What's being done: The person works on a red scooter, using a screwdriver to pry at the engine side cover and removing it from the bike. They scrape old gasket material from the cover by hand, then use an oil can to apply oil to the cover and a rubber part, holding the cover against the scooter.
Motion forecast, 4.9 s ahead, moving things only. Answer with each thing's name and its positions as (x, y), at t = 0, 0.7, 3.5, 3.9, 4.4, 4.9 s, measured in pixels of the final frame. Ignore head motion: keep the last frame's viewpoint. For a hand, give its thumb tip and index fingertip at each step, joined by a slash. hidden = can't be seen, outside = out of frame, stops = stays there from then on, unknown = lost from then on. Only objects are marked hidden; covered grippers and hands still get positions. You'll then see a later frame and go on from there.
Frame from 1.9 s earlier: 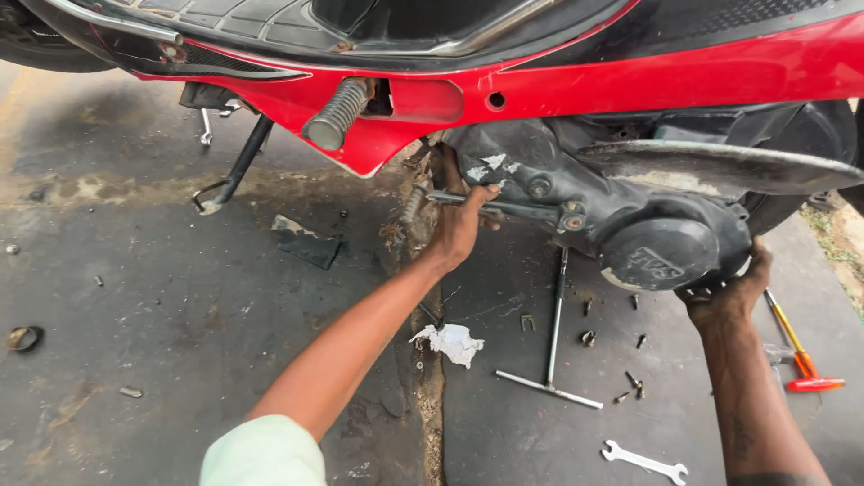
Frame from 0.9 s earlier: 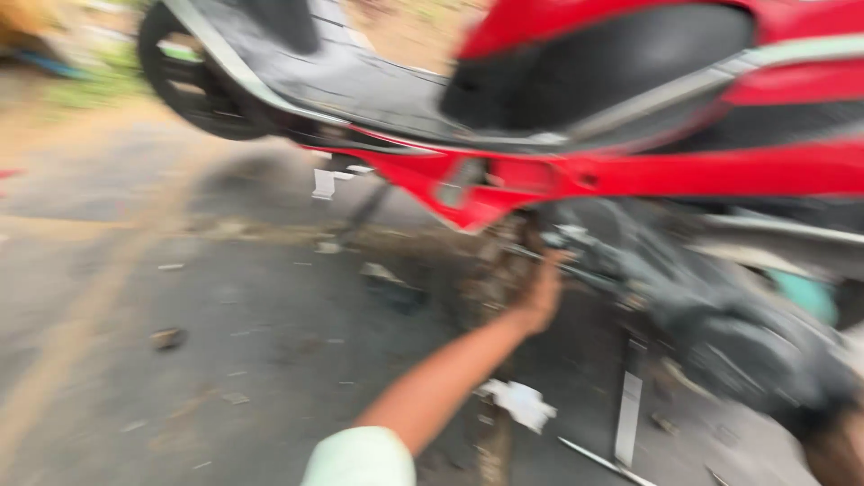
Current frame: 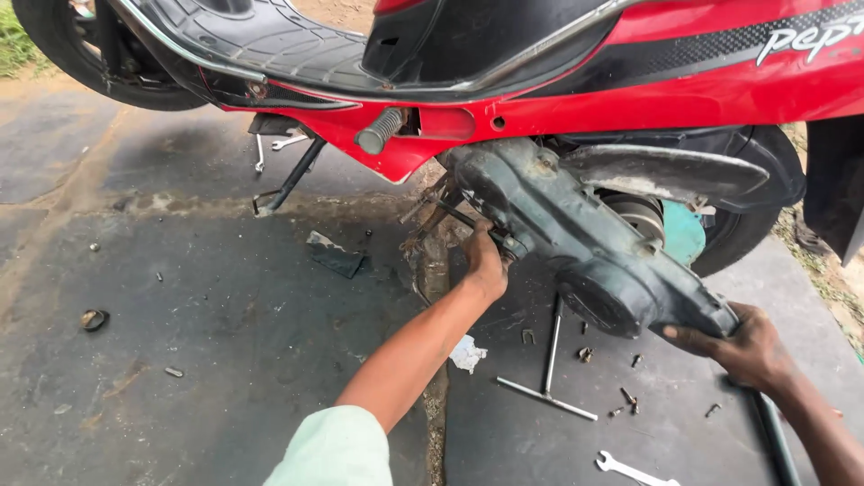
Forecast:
grey metal engine side cover: (587, 240) (578, 244) (508, 416) (500, 411) (522, 420) (511, 443)
curved green gasket piece: hidden hidden (425, 312) (406, 320) (440, 332) (407, 369)
small green gasket piece: hidden hidden (418, 391) (404, 399) (448, 419) (407, 459)
left hand: (487, 221)/(494, 223) (478, 225)/(492, 234) (381, 359)/(405, 362) (376, 378)/(396, 389) (310, 331)/(297, 302) (386, 384)/(406, 358)
right hand: (672, 335)/(694, 333) (662, 353)/(687, 348) outside outside/(627, 480) outside outside

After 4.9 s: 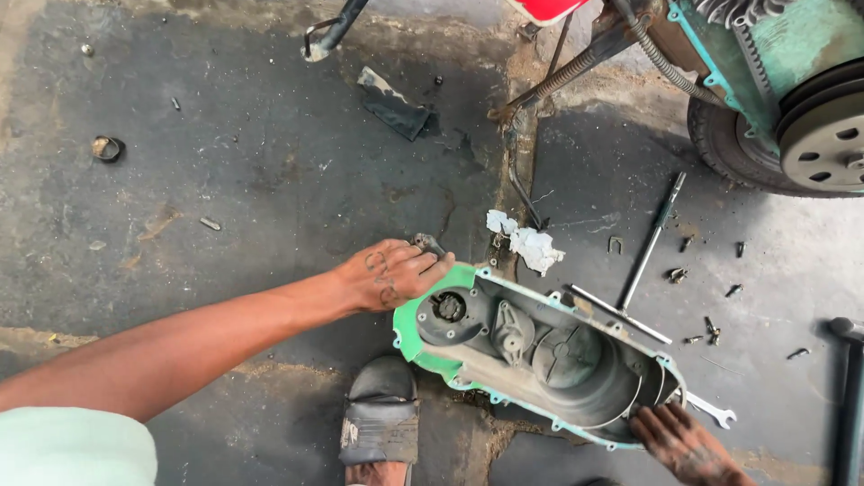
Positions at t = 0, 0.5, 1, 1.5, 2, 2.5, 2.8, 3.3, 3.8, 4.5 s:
grey metal engine side cover: (540, 355) (537, 339) (544, 335) (528, 329) (519, 324) (512, 329) (510, 320) (527, 308) (534, 307) (603, 342)
curved green gasket piece: (455, 274) (437, 174) (464, 187) stops
small green gasket piece: (436, 362) (453, 355) (460, 350) (477, 367) (480, 324) (571, 235) (599, 221) (623, 214) stops
left hand: (423, 284)/(450, 258) (438, 183)/(421, 177) (465, 294)/(472, 283) (456, 364)/(460, 361) (470, 333)/(447, 342) (566, 249)/(556, 241) (576, 218)/(566, 180) (404, 267)/(400, 250) (458, 210)/(462, 188) (569, 277)/(550, 180)
right hand: (655, 442)/(636, 416) (662, 424)/(634, 390) (665, 428)/(637, 388) (652, 426)/(625, 390) (646, 406)/(620, 384) (640, 404)/(618, 384) (640, 405)/(619, 382) (638, 405)/(611, 370) (603, 423)/(597, 398) (666, 440)/(667, 421)

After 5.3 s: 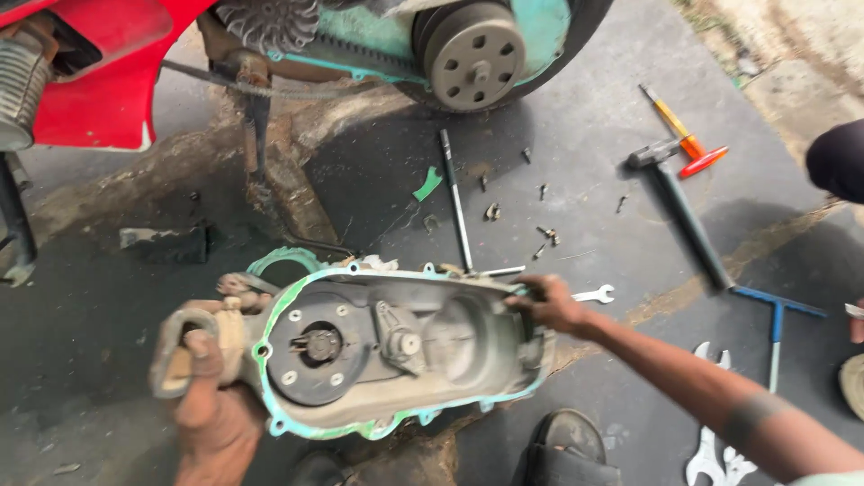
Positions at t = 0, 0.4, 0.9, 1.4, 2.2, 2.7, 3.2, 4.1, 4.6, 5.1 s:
grey metal engine side cover: (398, 351) (462, 337) (467, 347) (384, 401) (374, 454) (366, 396) (345, 376) (388, 346) (399, 352) (397, 361)
left hand: (204, 338)/(224, 312) (296, 357)/(299, 318) (301, 375)/(305, 323) outside/(274, 438) outside outside/(296, 423) (242, 384)/(208, 358) (227, 366)/(224, 353) (249, 381)/(255, 375) (238, 398)/(232, 398)
right hand: (509, 303)/(508, 292) (562, 292)/(566, 275) (579, 307)/(581, 288) (521, 306)/(505, 258) (364, 381)/(300, 265) (345, 315)/(321, 283) (405, 250)/(414, 242) (468, 282)/(463, 274) (461, 280)/(459, 276) (448, 279)/(448, 270)

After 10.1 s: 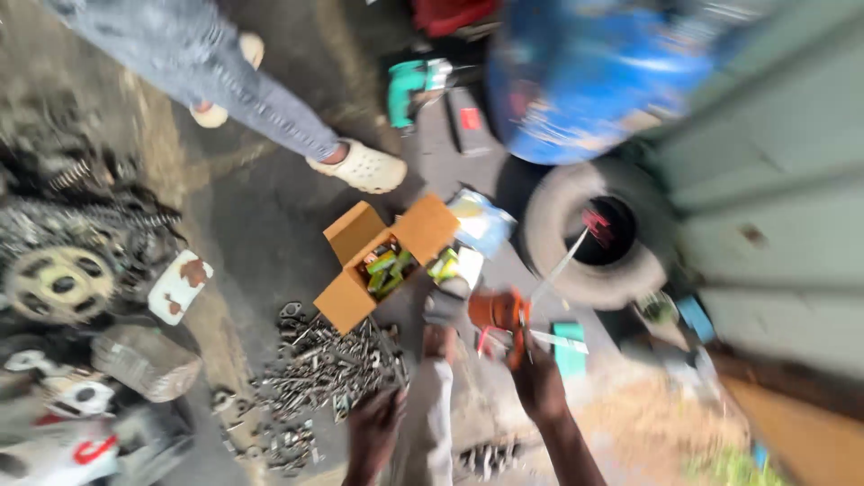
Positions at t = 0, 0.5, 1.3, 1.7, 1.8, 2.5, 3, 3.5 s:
orange pump oil can: (497, 312) outside outside outside outside outside outside hidden
black and white striped rag: (489, 459) (489, 459) (489, 459) (489, 459) (489, 459) outside outside hidden
left hand: (401, 398)/(401, 392) (602, 477)/(608, 452) outside (352, 355)/(355, 341) (350, 339)/(353, 325) outside outside unknown
right hand: (522, 353)/(514, 345) outside outside outside outside outside outside unknown

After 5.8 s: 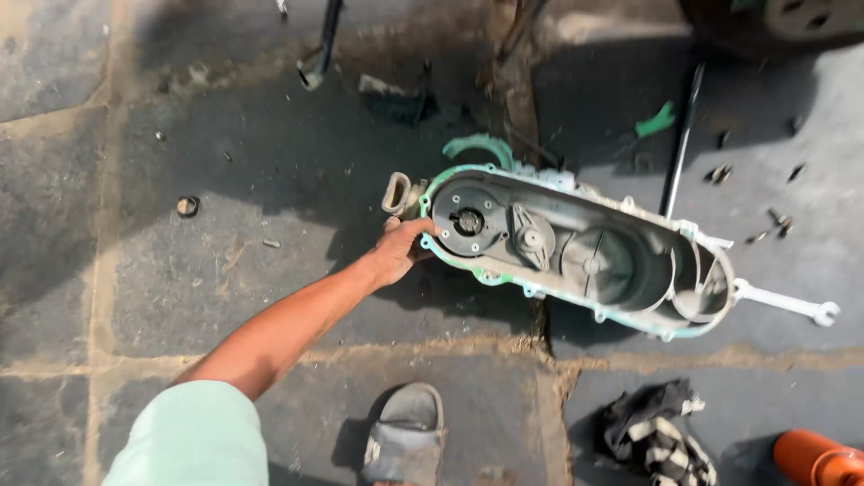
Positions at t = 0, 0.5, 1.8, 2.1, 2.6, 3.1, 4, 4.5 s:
grey metal engine side cover: (574, 252) (629, 218) (649, 222) (634, 231) (617, 200) (624, 178) stops
orange pump oil can: hidden hidden (749, 384) (732, 373) (748, 386) (729, 347) (735, 347) (737, 345)
left hand: (438, 227)/(435, 216) (609, 160)/(584, 38) (772, 24)/outside outside/(699, 10) outside outside outside outside

